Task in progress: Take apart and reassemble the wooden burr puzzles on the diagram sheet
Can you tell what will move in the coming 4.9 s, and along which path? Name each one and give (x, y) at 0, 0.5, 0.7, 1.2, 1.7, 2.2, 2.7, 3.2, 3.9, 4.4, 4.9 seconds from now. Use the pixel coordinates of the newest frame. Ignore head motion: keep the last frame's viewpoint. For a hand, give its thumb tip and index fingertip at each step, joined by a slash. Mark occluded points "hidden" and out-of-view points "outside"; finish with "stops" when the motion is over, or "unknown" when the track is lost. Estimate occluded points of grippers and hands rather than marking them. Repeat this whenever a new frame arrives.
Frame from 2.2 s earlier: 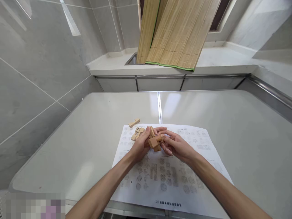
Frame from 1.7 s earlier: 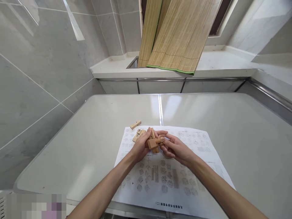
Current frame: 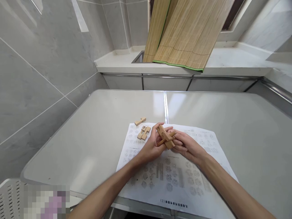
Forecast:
dark brown wooden cross burr puzzle: (166, 137) (166, 137) (166, 137) (169, 141) (169, 140) (168, 141) (167, 138) (176, 134) (201, 130) (209, 133) (213, 135)
light notched wooden puzzle piece: (140, 121) (140, 121) (140, 121) (140, 121) (140, 121) (140, 121) (140, 121) (140, 121) (140, 121) (140, 121) (133, 123)
light notched wooden puzzle piece: (146, 133) (146, 133) (146, 133) (146, 133) (146, 133) (146, 133) (146, 133) (146, 133) (146, 133) (146, 133) (139, 136)
light notched wooden puzzle piece: (141, 133) (141, 133) (141, 133) (141, 133) (141, 133) (141, 133) (141, 133) (141, 133) (141, 133) (141, 133) (134, 134)
left hand: (174, 144)/(166, 124) (172, 143)/(167, 125) (172, 142)/(167, 125) (170, 147)/(170, 127) (179, 156)/(170, 126) (179, 156)/(169, 127) (177, 148)/(169, 126) (176, 145)/(169, 123) (155, 135)/(158, 127) (138, 136)/(135, 123) (138, 136)/(134, 121)
right hand: (170, 133)/(166, 134) (171, 130)/(166, 134) (171, 130)/(165, 132) (172, 131)/(169, 135) (172, 131)/(171, 135) (168, 136)/(166, 137) (169, 132)/(165, 134) (177, 126)/(173, 128) (205, 131)/(204, 130) (216, 139)/(215, 133) (207, 176)/(200, 166)

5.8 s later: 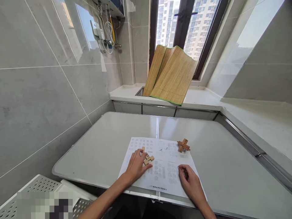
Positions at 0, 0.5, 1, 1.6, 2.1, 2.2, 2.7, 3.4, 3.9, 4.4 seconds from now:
light notched wooden puzzle piece: (143, 150) (148, 156) (147, 156) (141, 153) (138, 153) stops
light notched wooden puzzle piece: (149, 160) (154, 167) (154, 167) (160, 169) (150, 162) (151, 162) (152, 164) (159, 162) (157, 170) (157, 170)
light notched wooden puzzle piece: (146, 158) (149, 166) stops
left hand: (151, 166)/(149, 157) (138, 161)/(150, 157) (141, 158)/(151, 156) (141, 156)/(143, 163) (138, 163)/(143, 160) (138, 162)/(143, 161) (137, 161)/(143, 159) (139, 164)/(143, 160) (140, 165)/(143, 160) (138, 162)/(143, 161)
right hand: (180, 170)/(179, 170) (166, 176)/(164, 169) (153, 173)/(156, 160) (155, 167)/(157, 172) (153, 165)/(150, 163) (155, 165)/(151, 165) (156, 163)/(151, 167) (163, 162)/(163, 165) (160, 164)/(163, 172) (159, 163)/(161, 170)

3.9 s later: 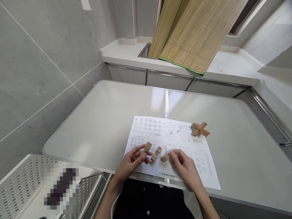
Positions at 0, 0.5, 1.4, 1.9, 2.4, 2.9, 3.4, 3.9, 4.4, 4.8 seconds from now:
light notched wooden puzzle piece: (146, 148) (146, 148) (146, 145) (145, 147) (140, 146) (138, 145) (142, 149) (141, 151) stops
light notched wooden puzzle piece: (165, 158) (164, 157) (166, 161) (156, 162) (155, 155) (153, 150) (142, 153) (141, 157) stops
left hand: (146, 155)/(148, 145) (142, 150)/(148, 147) (146, 149)/(145, 144) (148, 156)/(147, 151) (138, 151)/(140, 152) (137, 151)/(139, 147) (142, 160)/(141, 143) (142, 162)/(143, 146) (144, 163)/(144, 145) (144, 164)/(143, 145)
right hand: (170, 152)/(170, 158) (168, 151)/(168, 155) (171, 154)/(170, 159) (161, 155)/(162, 158) (164, 155)/(158, 147) (158, 154)/(156, 150) (148, 154)/(147, 154) (148, 156)/(146, 155) (147, 158)/(145, 157) (148, 151)/(148, 156)

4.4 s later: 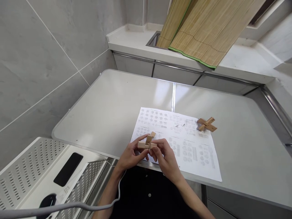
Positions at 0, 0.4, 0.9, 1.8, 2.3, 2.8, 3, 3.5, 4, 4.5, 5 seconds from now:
light notched wooden puzzle piece: (149, 141) (148, 140) (148, 145) (141, 143) (143, 142) (147, 147) (149, 147) hidden hidden hidden hidden
light notched wooden puzzle piece: (146, 145) (146, 144) (145, 144) (139, 137) (141, 137) (147, 142) (147, 144) hidden hidden hidden hidden
light notched wooden puzzle piece: (152, 135) (152, 135) (152, 135) (150, 138) (154, 139) (158, 150) (156, 150) hidden hidden hidden hidden
left hand: (150, 150)/(149, 135) (150, 151)/(149, 134) (151, 155)/(149, 139) (147, 149)/(140, 132) (148, 149)/(142, 132) (153, 156)/(148, 137) (153, 159)/(150, 138) (154, 160)/(153, 141) (152, 158)/(152, 141) (155, 162)/(154, 143) (153, 166)/(151, 142)
right hand: (154, 146)/(152, 145) (155, 139)/(153, 145) (153, 139)/(154, 146) (154, 142)/(154, 134) (154, 141)/(151, 137) (156, 141)/(153, 142) (156, 145)/(149, 144) (156, 149)/(152, 148) (156, 147)/(155, 152) (152, 152)/(149, 151) (154, 153)/(159, 160)

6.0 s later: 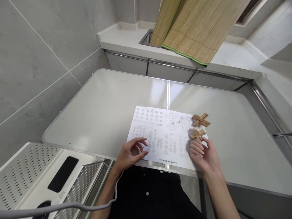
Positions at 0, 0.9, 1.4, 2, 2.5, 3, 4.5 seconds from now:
light wooden burr puzzle: (198, 134) (203, 131) stops
left hand: (148, 152)/(147, 141) (142, 143)/(142, 137) (131, 137)/(131, 134) (131, 138)/(132, 137) (133, 135)/(132, 133) stops
right hand: (200, 138)/(205, 146) (196, 149)/(195, 159) (195, 154)/(193, 160) (193, 151)/(192, 157) (192, 148)/(191, 155) stops

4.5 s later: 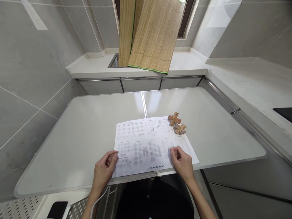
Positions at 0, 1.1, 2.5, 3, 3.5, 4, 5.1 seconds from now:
dark brown wooden cross burr puzzle: (174, 119) (174, 119) (175, 120) (154, 149) (145, 162) stops
left hand: (117, 155)/(117, 154) (111, 156)/(113, 154) (112, 156)/(113, 154) (129, 163)/(126, 152) (151, 179)/(146, 149) (151, 176)/(145, 151) (150, 173)/(144, 151)
right hand: (171, 149)/(173, 156) (171, 152)/(173, 159) (178, 121)/(180, 123) (161, 152)/(161, 152) (153, 164)/(148, 163) (152, 161)/(148, 161) (151, 165)/(149, 165)

